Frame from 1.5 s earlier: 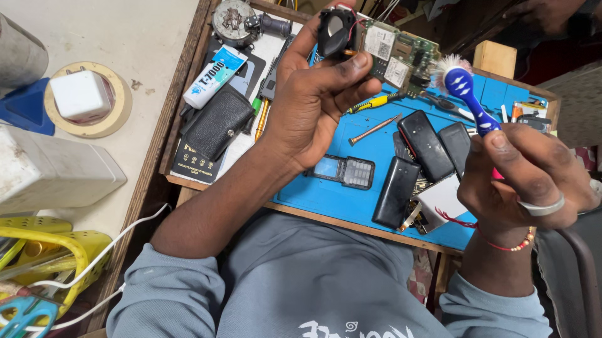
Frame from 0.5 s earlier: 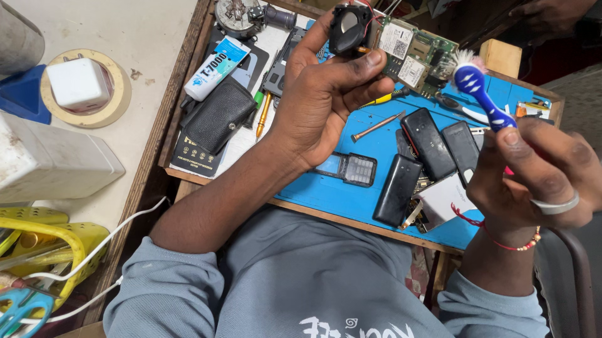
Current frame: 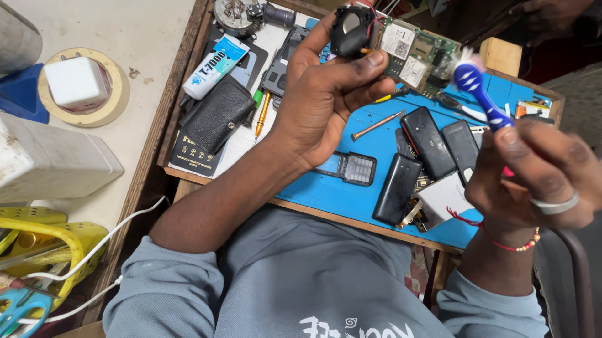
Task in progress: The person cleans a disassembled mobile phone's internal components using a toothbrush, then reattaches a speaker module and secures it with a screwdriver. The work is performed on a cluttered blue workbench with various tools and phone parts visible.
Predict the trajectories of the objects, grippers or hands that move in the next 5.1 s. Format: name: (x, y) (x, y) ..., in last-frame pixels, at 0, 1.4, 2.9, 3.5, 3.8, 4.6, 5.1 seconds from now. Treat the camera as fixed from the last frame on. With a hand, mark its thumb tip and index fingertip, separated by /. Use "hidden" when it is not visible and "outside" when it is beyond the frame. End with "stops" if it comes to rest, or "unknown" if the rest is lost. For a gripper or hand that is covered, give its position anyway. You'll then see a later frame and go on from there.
blue and pink toothbrush: (500, 122) (409, 152) (363, 186) stops
phone circuit board with black speaker module: (397, 45) (326, 143) (337, 145) (344, 138) (342, 136) (335, 137) (335, 140)
left hand: (375, 62)/(368, 17) (320, 146)/(330, 100) (326, 150)/(332, 80) (335, 139)/(342, 108) (328, 131)/(336, 103) (323, 123)/(328, 88) (325, 127)/(331, 96)
right hand: (500, 128)/(500, 129) (398, 161)/(408, 144) (351, 133)/(353, 110) (370, 135)/(376, 123) (369, 130)/(374, 120) (359, 127)/(360, 113) (358, 127)/(359, 114)

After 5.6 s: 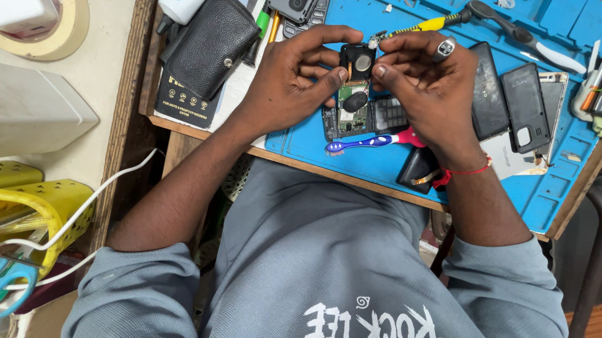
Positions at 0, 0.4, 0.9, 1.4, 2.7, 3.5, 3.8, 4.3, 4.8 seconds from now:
phone circuit board with black speaker module: (356, 87) (356, 92) (358, 98) (359, 99) stops
left hand: (345, 73)/(355, 35) (345, 75)/(359, 35) (347, 80)/(362, 44) (346, 81)/(363, 45) (353, 84)/(364, 47) stops
right hand: (381, 66)/(386, 46) (386, 62)/(388, 43) (387, 61)/(383, 46) (388, 65)/(391, 56) (385, 58)/(389, 47) (405, 48)/(400, 32) (393, 56)/(389, 44) (396, 62)/(390, 50) (384, 68)/(388, 46)

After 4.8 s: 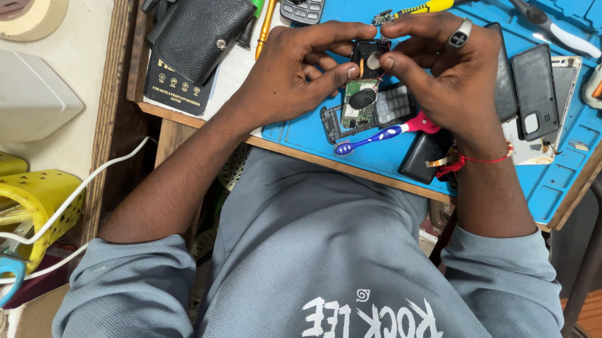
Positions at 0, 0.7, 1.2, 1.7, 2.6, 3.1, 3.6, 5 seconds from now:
phone circuit board with black speaker module: (364, 83) (365, 83) (366, 87) (366, 85) (350, 48) (343, 33) (352, 44) (376, 54)
black phone front casing with keypad: (373, 111) (373, 111) (373, 111) (373, 111) (372, 117) (394, 100) (391, 65) (370, 76)
left hand: (355, 71)/(369, 29) (353, 72)/(370, 33) (354, 77)/(371, 40) (349, 73)/(368, 35) (329, 22)/(328, 25) (320, 21)/outside (326, 31)/outside (347, 49)/(353, 2)
right hand: (386, 52)/(392, 28) (401, 41)/(395, 28) (398, 46)/(392, 36) (402, 52)/(390, 31) (386, 133)/(385, 89) (394, 119)/(402, 91) (397, 90)/(400, 38) (388, 96)/(405, 45)

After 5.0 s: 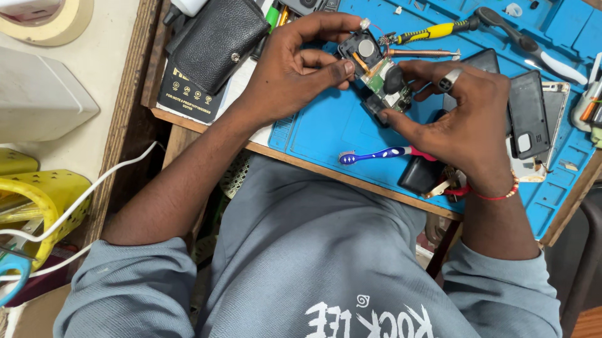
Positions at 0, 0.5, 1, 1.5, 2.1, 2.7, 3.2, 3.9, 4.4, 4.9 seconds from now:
phone circuit board with black speaker module: (377, 72) (373, 75) (367, 79) (366, 80) (366, 79) (364, 82) (365, 83) (364, 84) (359, 95) (366, 106)
black phone front casing with keypad: (373, 92) (369, 92) (365, 93) (363, 92) (362, 89) (362, 90) (362, 90) (361, 91) (358, 100) (366, 113)
left hand: (350, 66)/(357, 23) (347, 71)/(350, 31) (343, 73)/(345, 38) (346, 74)/(348, 40) (337, 69)/(342, 37) (329, 67)/(336, 49) (341, 65)/(340, 55) (339, 61)/(344, 50) (341, 72)/(349, 56) (344, 81)/(357, 55)
right hand: (388, 111)/(405, 65) (380, 115)/(400, 87) (374, 122)/(396, 92) (379, 119)/(396, 99) (382, 119)/(400, 101) (373, 112)/(387, 81) (377, 112)/(391, 86) (382, 97)/(383, 80) (372, 113)/(383, 97) (388, 88)/(399, 59)

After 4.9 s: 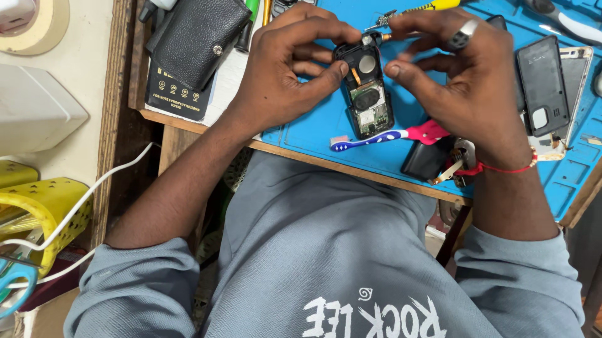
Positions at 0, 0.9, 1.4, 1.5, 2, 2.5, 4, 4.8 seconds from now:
phone circuit board with black speaker module: (367, 89) (370, 100) (373, 109) (373, 111) (374, 113) (373, 116) (379, 119) (378, 122)
black phone front casing with keypad: (367, 97) (371, 107) (373, 116) (373, 117) (374, 119) (373, 121) (379, 124) (377, 126)
left hand: (342, 65)/(353, 35) (347, 79)/(356, 51) (351, 86)/(362, 60) (358, 93)/(364, 60) (364, 98)/(368, 68) (360, 100)/(363, 69) (362, 97)/(360, 75) (367, 108)/(373, 70)
right hand: (390, 68)/(399, 36) (379, 71)/(389, 44) (388, 66)/(382, 52) (390, 69)/(388, 56) (397, 67)/(394, 46) (381, 80)/(375, 56) (381, 75)/(382, 64) (384, 81)/(387, 62)

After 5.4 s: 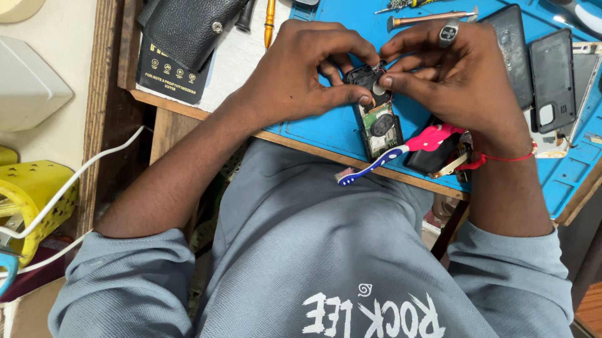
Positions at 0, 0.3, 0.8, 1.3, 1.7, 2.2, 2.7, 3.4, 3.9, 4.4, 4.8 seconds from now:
left hand: (369, 103)/(372, 60) (369, 101)/(371, 55) (362, 91)/(372, 53) (359, 86)/(368, 55) (363, 88)/(371, 55) (364, 87)/(371, 54) (364, 89)/(371, 53) (358, 94)/(371, 56) (358, 79)/(361, 63) (369, 99)/(366, 65) (370, 107)/(361, 71)
right hand: (390, 78)/(394, 50) (380, 70)/(388, 62) (383, 83)/(390, 66) (393, 74)/(407, 62) (396, 70)/(403, 54) (390, 68)/(393, 50) (400, 63)/(399, 46) (395, 63)/(391, 49) (393, 72)/(397, 45) (387, 70)/(395, 40) (384, 65)/(392, 38)

